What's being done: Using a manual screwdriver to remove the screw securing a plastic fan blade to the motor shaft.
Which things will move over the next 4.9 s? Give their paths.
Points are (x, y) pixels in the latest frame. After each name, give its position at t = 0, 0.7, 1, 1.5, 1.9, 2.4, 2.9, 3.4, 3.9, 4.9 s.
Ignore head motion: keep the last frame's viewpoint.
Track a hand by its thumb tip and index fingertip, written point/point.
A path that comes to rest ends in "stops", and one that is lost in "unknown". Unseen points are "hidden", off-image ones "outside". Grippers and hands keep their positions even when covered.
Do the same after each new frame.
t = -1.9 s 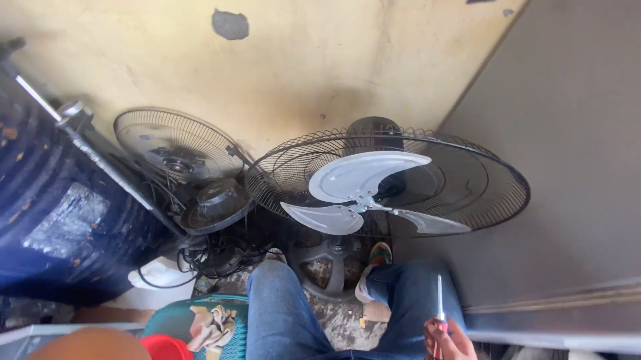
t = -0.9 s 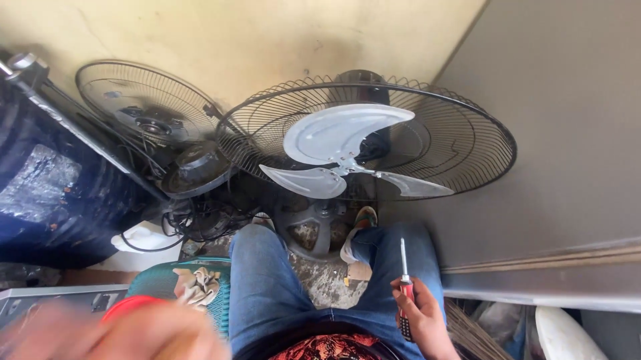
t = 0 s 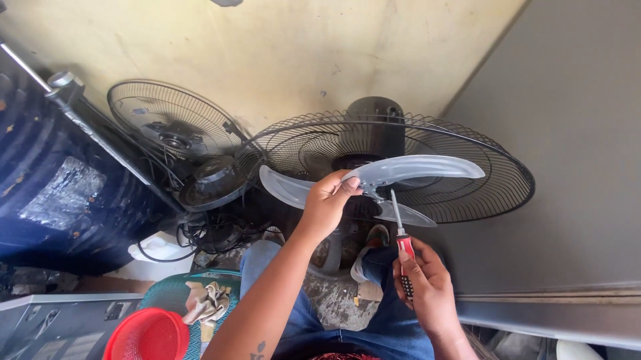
screwdriver with red and white flag-patterned handle: (403, 243) (394, 239) (393, 238) (390, 240) (389, 238) (387, 238) (398, 234) (392, 238) (387, 238) (380, 242)
left hand: (354, 180)/(361, 175) (347, 183)/(355, 175) (345, 184)/(354, 176) (340, 185)/(349, 177) (335, 185)/(346, 178) (341, 187)/(351, 179) (350, 189)/(360, 186) (338, 190)/(347, 182) (335, 188)/(342, 190) (336, 189)/(343, 184)
right hand: (403, 254)/(397, 242) (396, 248)/(389, 237) (395, 248)/(387, 236) (397, 248)/(378, 240) (399, 247)/(377, 238) (397, 238)/(370, 243) (400, 242)/(389, 247) (387, 267)/(397, 243) (399, 254)/(382, 261) (384, 242)/(375, 244)

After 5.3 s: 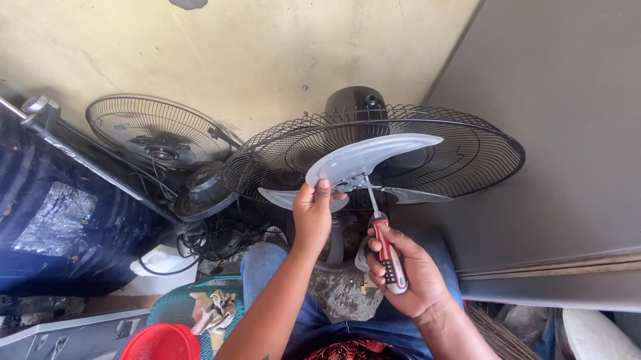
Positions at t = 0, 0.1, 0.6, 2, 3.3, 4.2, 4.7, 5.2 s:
light gray three-wing fan blade: (353, 179) (354, 179) (353, 177) (357, 167) stops
left hand: (324, 181)/(331, 171) (325, 181)/(333, 173) (325, 181)/(332, 171) (352, 171)/(380, 170) stops
right hand: (387, 224)/(370, 233) (391, 216)/(367, 234) (390, 214)/(363, 228) (398, 220)/(373, 223) (392, 213)/(363, 231) (378, 213)/(361, 224) (369, 217)/(362, 224) (368, 219)/(362, 222)

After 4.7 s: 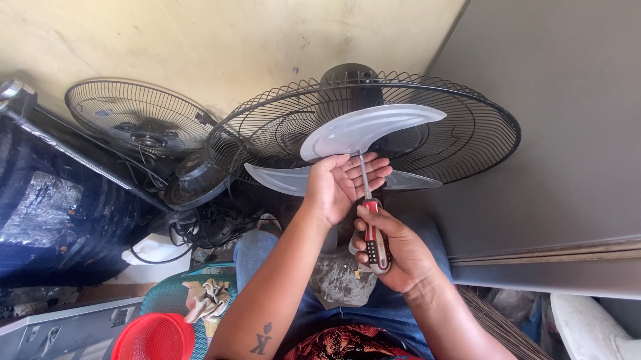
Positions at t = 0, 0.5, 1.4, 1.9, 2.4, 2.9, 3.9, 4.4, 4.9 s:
screwdriver with red and white flag-patterned handle: (372, 209) (370, 209) (376, 240) (362, 218) (373, 213) (359, 223) (357, 214) (360, 211) (353, 209)
light gray three-wing fan blade: (354, 152) (354, 153) (350, 164) (344, 157) (343, 162) (346, 159) stops
small metal screw: hidden hidden hidden hidden (321, 186) (323, 182) (329, 176) stops
left hand: (348, 156)/(375, 154) (349, 157)/(375, 154) (345, 174)/(360, 171) (335, 164)/(361, 163) (320, 178)/(346, 169) (326, 161)/(352, 163) (332, 159)/(362, 161) (331, 158)/(362, 160) (327, 156)/(358, 157)
right hand: (363, 207)/(355, 214) (361, 209)/(356, 212) (370, 248)/(360, 247) (358, 224)/(342, 214) (368, 218)/(357, 212) (363, 227)/(350, 221) (363, 219)/(346, 214) (375, 210)/(342, 213) (364, 210)/(342, 207)

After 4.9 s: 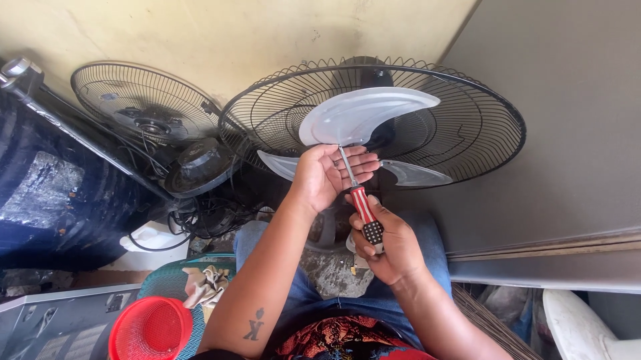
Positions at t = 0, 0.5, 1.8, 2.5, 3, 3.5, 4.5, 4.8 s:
screwdriver with red and white flag-patterned handle: (360, 198) (370, 195) (365, 192) (368, 201) (365, 199) (373, 197) (373, 201) (368, 201)
small metal screw: (335, 163) (346, 160) hidden (343, 168) stops
left hand: (336, 145)/(366, 148) (351, 141)/(379, 145) (336, 142)/(340, 141) (327, 145)/(353, 145) (335, 139)/(356, 141) (334, 143)/(361, 142) (335, 138)/(355, 139) (334, 140)/(355, 141)
right hand: (371, 199)/(348, 196) (384, 205)/(372, 195) (370, 199)/(377, 198) (381, 206)/(361, 211) (374, 201)/(353, 211) (366, 211)/(382, 202) (367, 223)/(379, 216) (368, 223)/(378, 224)

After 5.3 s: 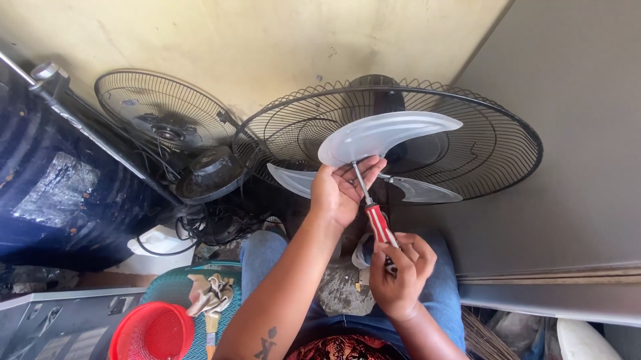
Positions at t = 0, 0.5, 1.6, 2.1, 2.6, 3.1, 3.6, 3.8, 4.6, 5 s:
right hand: (381, 247)/(385, 245) (368, 245)/(362, 243) (377, 239)/(387, 230) (376, 240)/(391, 231) (378, 253)/(389, 228) (376, 239)/(381, 232) (377, 240)/(386, 224) (395, 240)/(416, 216) (390, 242)/(397, 225) (395, 237)/(411, 224)

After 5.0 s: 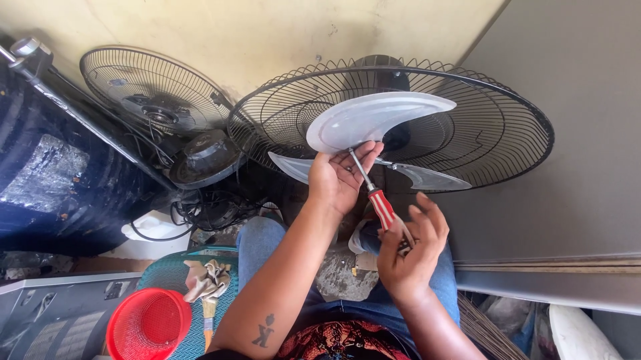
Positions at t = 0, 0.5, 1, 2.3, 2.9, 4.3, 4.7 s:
screwdriver with red and white flag-patterned handle: (379, 200) (378, 199) (372, 200) (403, 231) (432, 232) (405, 227) (407, 230)
small metal screw: (350, 168) (349, 168) (349, 169) hidden hidden (296, 219) hidden
left hand: (343, 145)/(361, 143) (343, 149)/(361, 144) (344, 147)/(361, 144) (347, 153)/(341, 158) (339, 156)/(332, 166) (283, 197)/(312, 192) (293, 214)/(281, 235)
right hand: (397, 226)/(414, 213) (387, 228)/(386, 224) (373, 229)/(377, 226) (412, 257)/(421, 251) (447, 255)/(454, 248) (417, 245)/(393, 237) (420, 252)/(400, 243)

